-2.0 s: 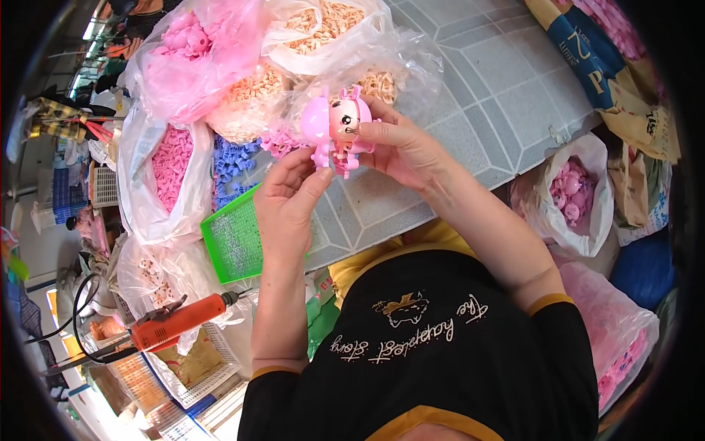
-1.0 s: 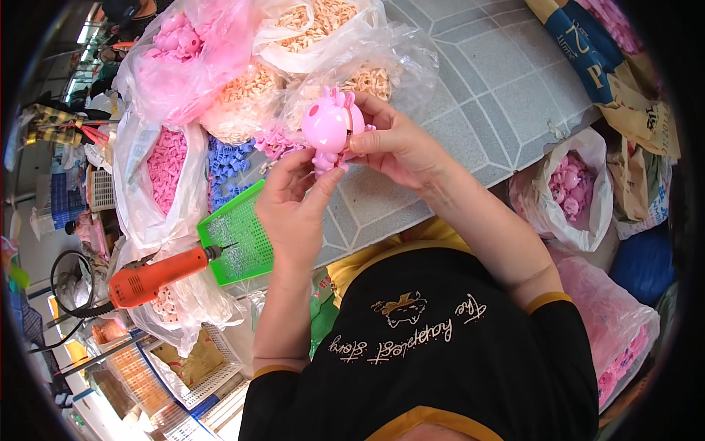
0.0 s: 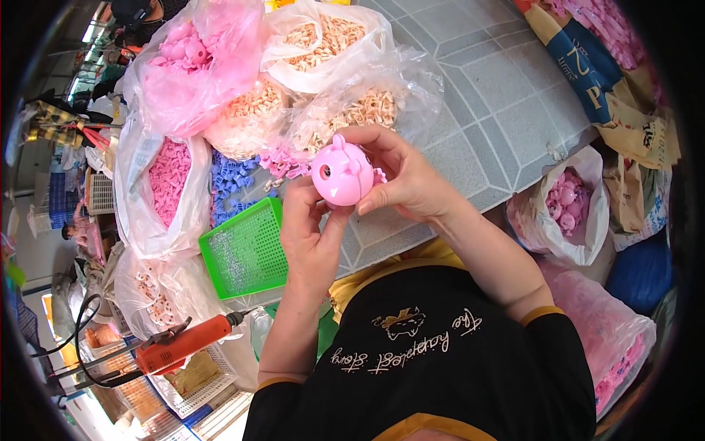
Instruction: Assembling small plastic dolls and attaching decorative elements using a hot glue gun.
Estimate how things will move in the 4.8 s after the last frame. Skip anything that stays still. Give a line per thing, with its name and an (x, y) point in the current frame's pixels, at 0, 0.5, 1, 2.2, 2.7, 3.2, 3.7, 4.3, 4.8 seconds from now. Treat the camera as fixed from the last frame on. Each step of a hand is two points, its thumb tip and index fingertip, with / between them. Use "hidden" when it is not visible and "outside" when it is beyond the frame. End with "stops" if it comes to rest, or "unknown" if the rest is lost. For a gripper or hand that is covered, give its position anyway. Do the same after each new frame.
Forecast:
pink plastic doll with bunny ears: (343, 174) (356, 170) (385, 212) (395, 182) (389, 185) (390, 203) (394, 203) (402, 195) (400, 191)
left hand: (347, 203)/(332, 185) (360, 205)/(343, 188) (360, 210)/(360, 200) (389, 220)/(367, 177) (383, 222)/(368, 185) (378, 232)/(380, 201) (379, 222)/(367, 195) (387, 213)/(382, 189) (386, 209)/(380, 187)
right hand: (360, 218)/(336, 136) (338, 211)/(343, 139) (378, 239)/(369, 190) (382, 204)/(377, 159) (402, 209)/(393, 151) (397, 222)/(387, 189) (401, 227)/(397, 173) (406, 206)/(395, 169) (407, 180)/(395, 157)

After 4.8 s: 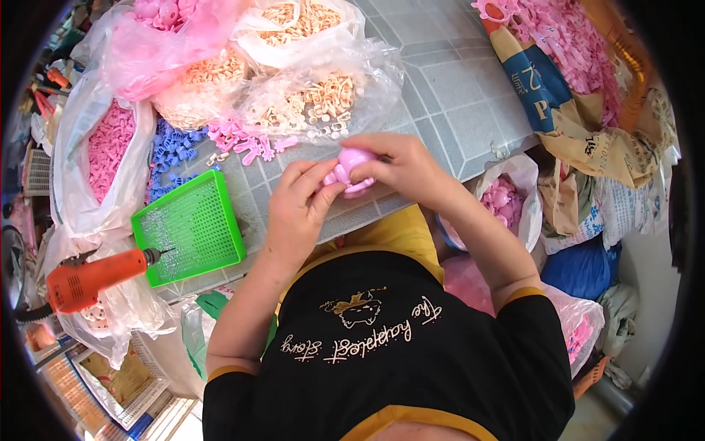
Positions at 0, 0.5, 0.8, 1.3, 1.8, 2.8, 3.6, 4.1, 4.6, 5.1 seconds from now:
pink plastic doll with bunny ears: (352, 170) (360, 156) (357, 156) (356, 149) (340, 134) (257, 208) (260, 204) (259, 204) (264, 216) (263, 203)
orange electric screwdriver: (98, 278) (98, 278) (98, 278) (98, 278) (98, 278) (92, 270) (115, 252) (124, 296) (135, 258) (105, 264)
left hand: (336, 187)/(333, 165) (355, 182)/(363, 168) (353, 179)/(359, 168) (366, 189)/(356, 163) (331, 169)/(306, 142) (123, 266)/(97, 226) (153, 222)/(136, 211) (180, 259)/(147, 238) (211, 231)/(192, 210) (160, 227)/(139, 208)
right hand: (362, 158)/(351, 137) (387, 101)/(342, 117) (382, 100)/(335, 117) (385, 96)/(339, 111) (370, 117)/(344, 109) (274, 217)/(240, 200) (268, 216)/(241, 192) stops

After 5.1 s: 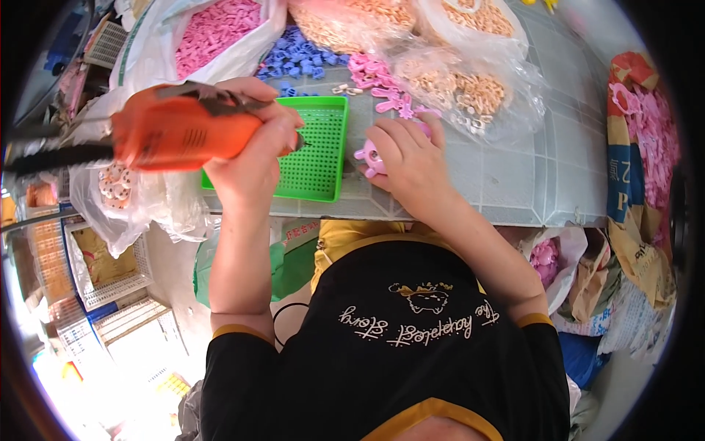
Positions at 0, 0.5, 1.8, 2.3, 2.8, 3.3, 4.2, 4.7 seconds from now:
pink plastic doll with bunny ears: (380, 154) (377, 153) (375, 167) (389, 144) (378, 133) (374, 129) (369, 130) (368, 131)
orange electric screwdriver: (193, 128) (197, 120) (273, 113) (206, 115) (206, 111) (197, 124) (249, 128) (254, 125)
left hand: (282, 122)/(265, 88) (256, 109)/(241, 88) (355, 148)/(349, 119) (272, 105)/(257, 83) (269, 102)/(255, 79) (268, 106)/(248, 83) (342, 128)/(320, 89) (345, 128)/(324, 90)
right hand: (372, 172)/(370, 134) (382, 173)/(369, 137) (373, 171)/(366, 136) (397, 157)/(401, 113) (387, 154)/(382, 109) (376, 148)/(381, 117) (377, 144)/(380, 124) (377, 145)/(379, 123)

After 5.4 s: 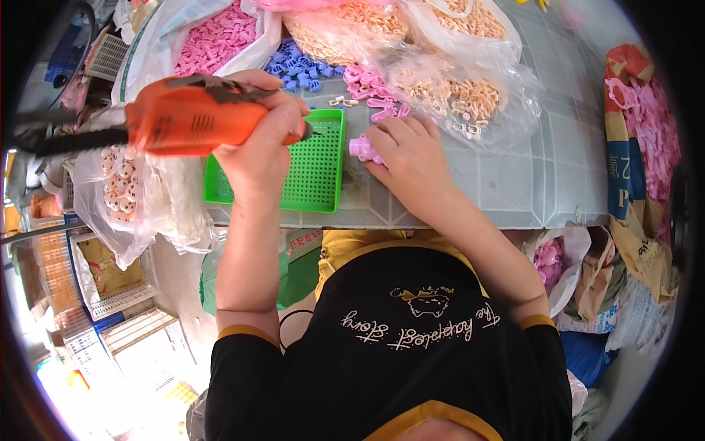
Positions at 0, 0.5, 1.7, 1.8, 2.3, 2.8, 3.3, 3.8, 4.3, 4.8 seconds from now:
pink plastic doll with bunny ears: (368, 149) (363, 155) (361, 155) (360, 154) (388, 151) (469, 168) (541, 171) (549, 164) (534, 129) (511, 133)
orange electric screwdriver: (204, 116) (219, 102) (261, 100) (263, 94) (185, 154) (154, 232) stops
left hand: (290, 111)/(272, 76) (285, 99)/(271, 77) (339, 123)/(328, 97) (345, 122)/(337, 100) (241, 128)/(224, 119) (434, 193)/(438, 151) (511, 197)/(516, 162) (526, 183)/(530, 155) (507, 139)/(511, 128) (501, 156)/(505, 146)
right hand: (375, 161)/(373, 135) (371, 167)/(364, 139) (371, 168)/(363, 141) (371, 168)/(363, 140) (398, 171)/(396, 127) (502, 137)/(467, 132) (575, 160)/(547, 129) (578, 162)/(554, 128) (577, 125)/(540, 99) (544, 118)/(508, 104)

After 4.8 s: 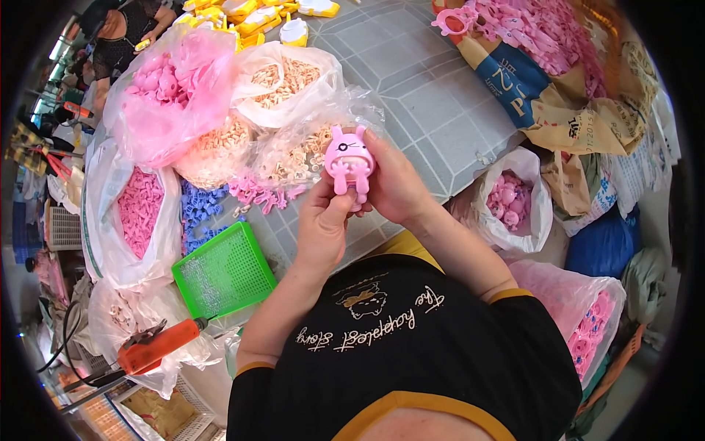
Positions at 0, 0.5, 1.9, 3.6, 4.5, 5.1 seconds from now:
pink plastic doll with bunny ears: (349, 164) (353, 163) (424, 99) hidden hidden hidden
pink doll front shell with ring-shaped head: (455, 22) (455, 22) (455, 22) (455, 22) (447, 19) (404, 137)
left hand: (348, 190)/(354, 175) (354, 193)/(358, 177) (385, 225)/(384, 221) (378, 222)/(377, 219) (371, 258)/(372, 250) (260, 193)/(258, 185)
right hand: (368, 130)/(335, 142) (374, 131)/(339, 141) (424, 121)/(419, 115) (525, 201)/(521, 202) (457, 23)/(436, 9) (408, 117)/(389, 121)

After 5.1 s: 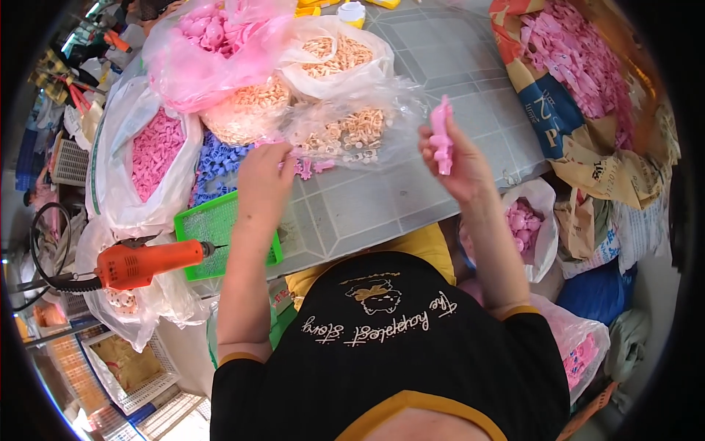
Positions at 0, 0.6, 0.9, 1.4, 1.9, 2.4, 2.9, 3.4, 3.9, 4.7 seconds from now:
pink doll front shell with ring-shaped head: (442, 136) (422, 144) (360, 125) (390, 107) (395, 103) (348, 120) (337, 126) (370, 107) (364, 107) (339, 122)
small blue plastic button piece: hidden hidden hidden hidden hidden (311, 143) (347, 147) (366, 126) (362, 126) (341, 142)
left hand: (287, 158)/(286, 150) (306, 136)/(314, 124) (262, 155)/(266, 149) (253, 174)/(249, 172) (265, 177)/(259, 177) (296, 153)/(294, 143) (324, 163)/(338, 143) (248, 107)/(250, 90) (257, 100)/(256, 93) (330, 140)/(321, 134)
right hand: (450, 118)/(429, 118) (441, 148)/(421, 120) (375, 127)/(356, 107) (402, 121)/(376, 89) (410, 116)/(383, 84) (370, 118)/(347, 100) (354, 128)/(334, 108) (385, 117)/(362, 90) (384, 117)/(359, 90) (354, 132)/(335, 104)

